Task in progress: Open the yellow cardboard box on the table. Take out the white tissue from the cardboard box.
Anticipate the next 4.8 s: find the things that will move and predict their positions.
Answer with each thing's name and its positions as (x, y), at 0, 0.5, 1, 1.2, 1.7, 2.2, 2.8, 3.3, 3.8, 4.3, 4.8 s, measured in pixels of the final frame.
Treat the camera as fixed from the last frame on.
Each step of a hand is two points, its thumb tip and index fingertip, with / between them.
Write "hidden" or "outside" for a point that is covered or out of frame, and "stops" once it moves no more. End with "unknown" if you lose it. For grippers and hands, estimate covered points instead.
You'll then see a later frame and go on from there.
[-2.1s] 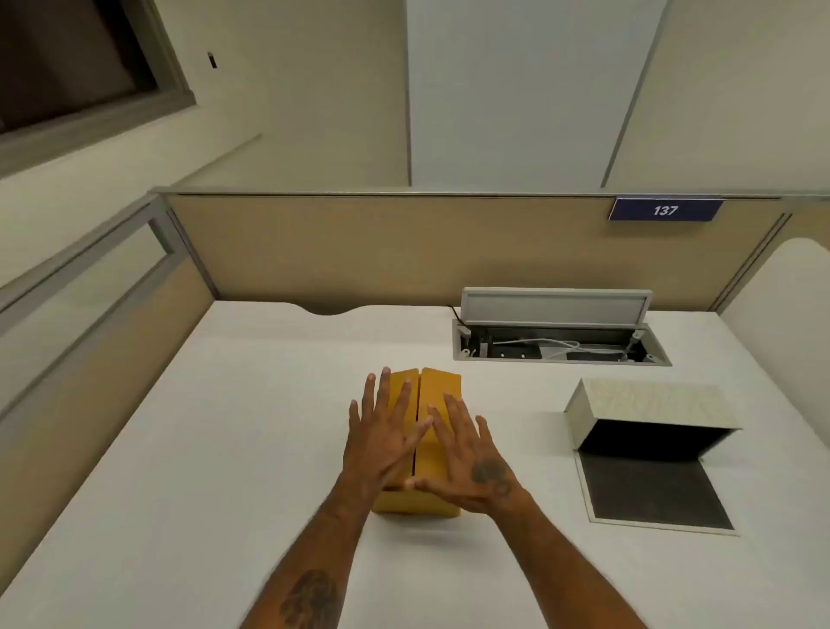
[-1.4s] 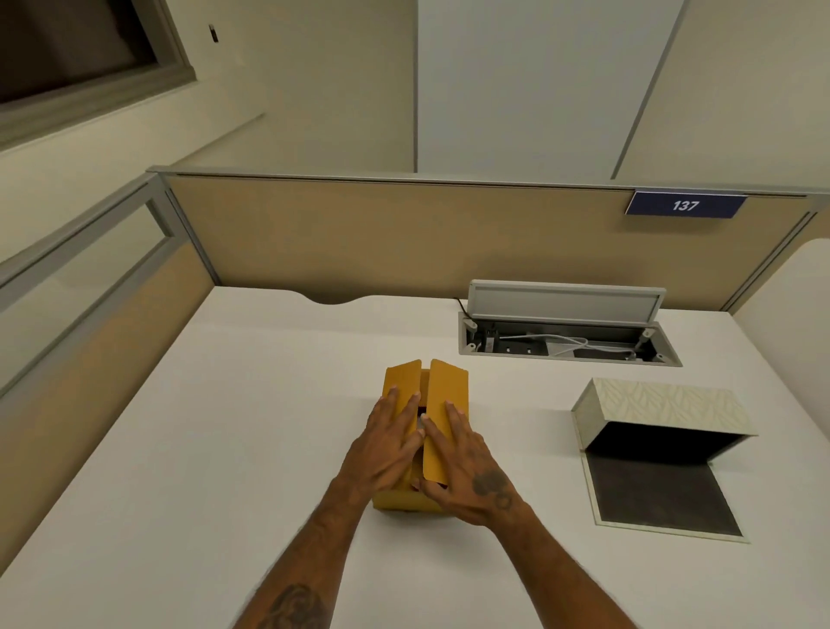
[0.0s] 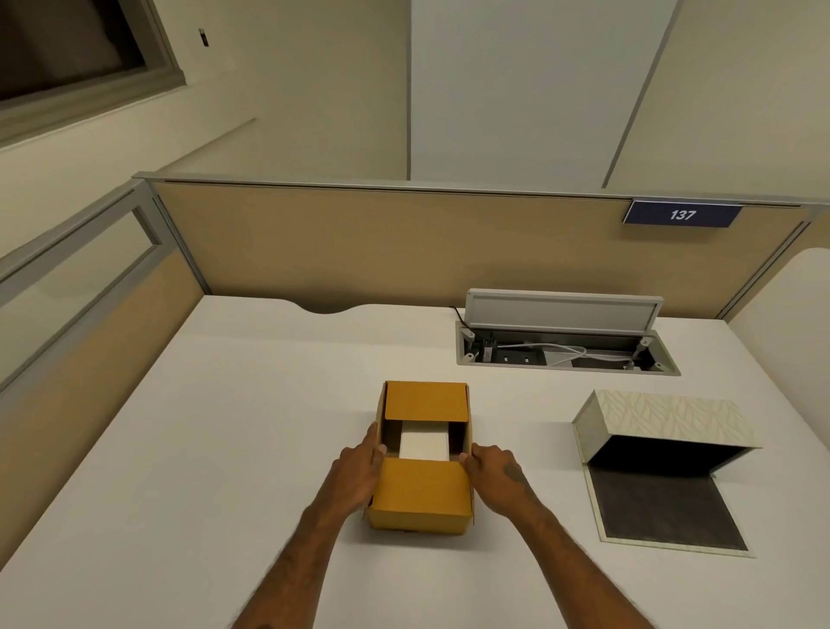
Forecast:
stack of white tissues: (424, 444) (424, 444) (424, 444) (424, 444) (424, 444) (424, 444) (421, 449) (413, 448) (415, 444) (419, 431) (461, 372)
left hand: (383, 440)/(374, 419) (415, 520)/(407, 448) (404, 525)/(401, 525) (392, 540)/(398, 508) (380, 540)/(398, 522) (399, 467)/(378, 426) (387, 444)/(374, 402) (386, 442)/(372, 403) (384, 441)/(373, 406) (385, 413)/(368, 389) (373, 377)/(420, 386)
right hand: (462, 451)/(471, 473) (453, 428)/(456, 386) (451, 366)/(453, 361) (435, 380)/(438, 365) (446, 389)/(442, 383) (432, 402)/(450, 373) (418, 439)/(439, 443) (403, 445)/(426, 448) (402, 440)/(417, 443) (410, 423)/(417, 421) (449, 354)/(449, 352)

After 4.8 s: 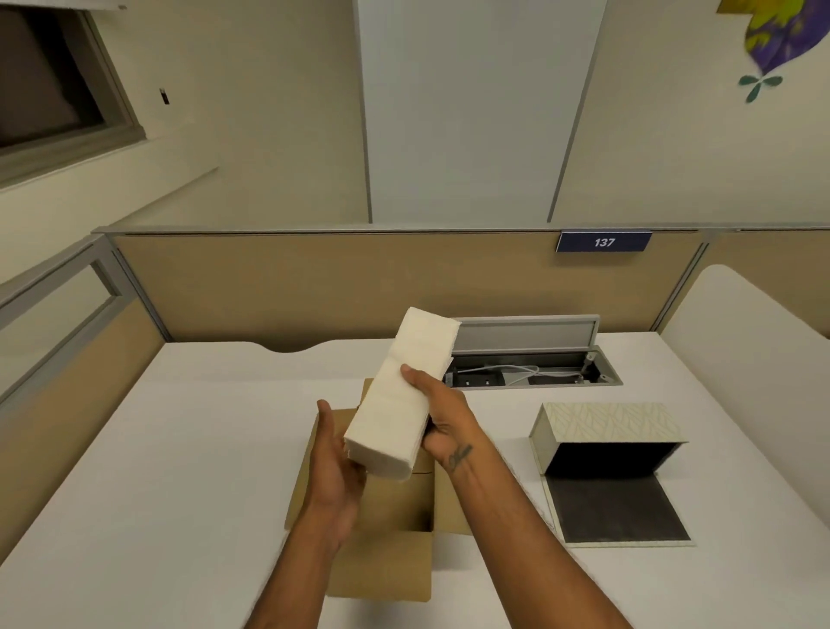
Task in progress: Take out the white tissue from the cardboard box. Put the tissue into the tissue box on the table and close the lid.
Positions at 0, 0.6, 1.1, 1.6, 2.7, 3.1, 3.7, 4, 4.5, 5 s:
stack of white tissues: (402, 392) (571, 409) (682, 451) (660, 458) (622, 480) (614, 482) stops
left hand: (327, 405)/(375, 411) (543, 440)/(503, 418) (609, 430)/(586, 433) (588, 443)/(565, 436) (576, 470)/(563, 471) (568, 471)/(550, 472) (561, 472)/(554, 476) (562, 479)/(563, 482) (563, 476)/(549, 475) (551, 413)/(522, 409)
right hand: (398, 379)/(401, 378) (581, 379)/(595, 388) (757, 439)/(733, 439) (743, 451)/(723, 458) (686, 472)/(666, 478) (678, 471)/(658, 479) (683, 473)/(665, 486) (681, 470)/(662, 480) (680, 472)/(662, 485) (694, 416)/(689, 415)

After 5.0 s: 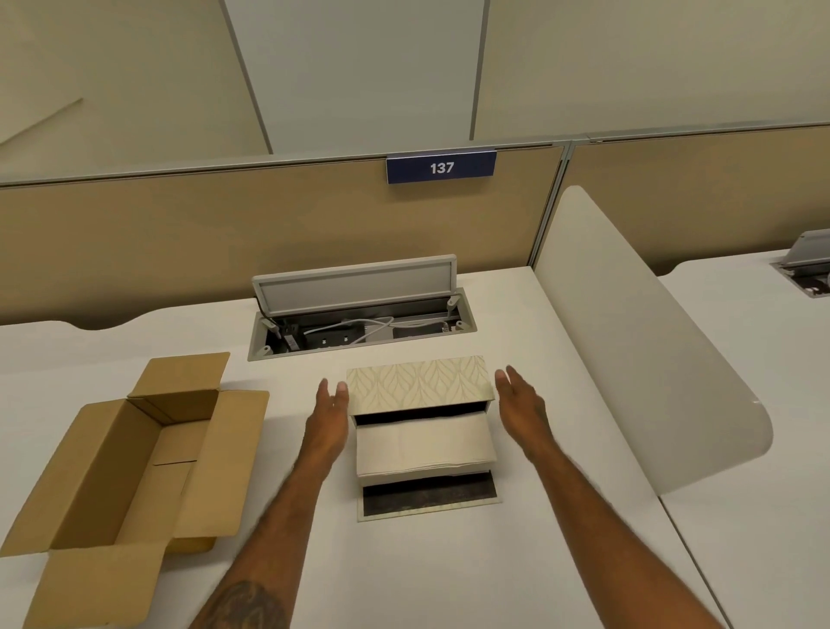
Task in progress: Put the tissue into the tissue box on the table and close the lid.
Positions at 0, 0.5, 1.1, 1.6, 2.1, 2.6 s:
cream patterned tissue box: (421, 405) (420, 404) (426, 444) (428, 461) (428, 464) (426, 475)
left hand: (341, 384)/(325, 378) (369, 394)/(356, 374) (377, 474)/(362, 425) (379, 515)/(364, 453) (377, 515)/(364, 455) (358, 505)/(335, 457)
right hand: (501, 371)/(509, 366) (471, 388)/(483, 353) (488, 466)/(481, 414) (491, 499)/(490, 447) (492, 501)/(502, 448) (458, 513)/(488, 448)

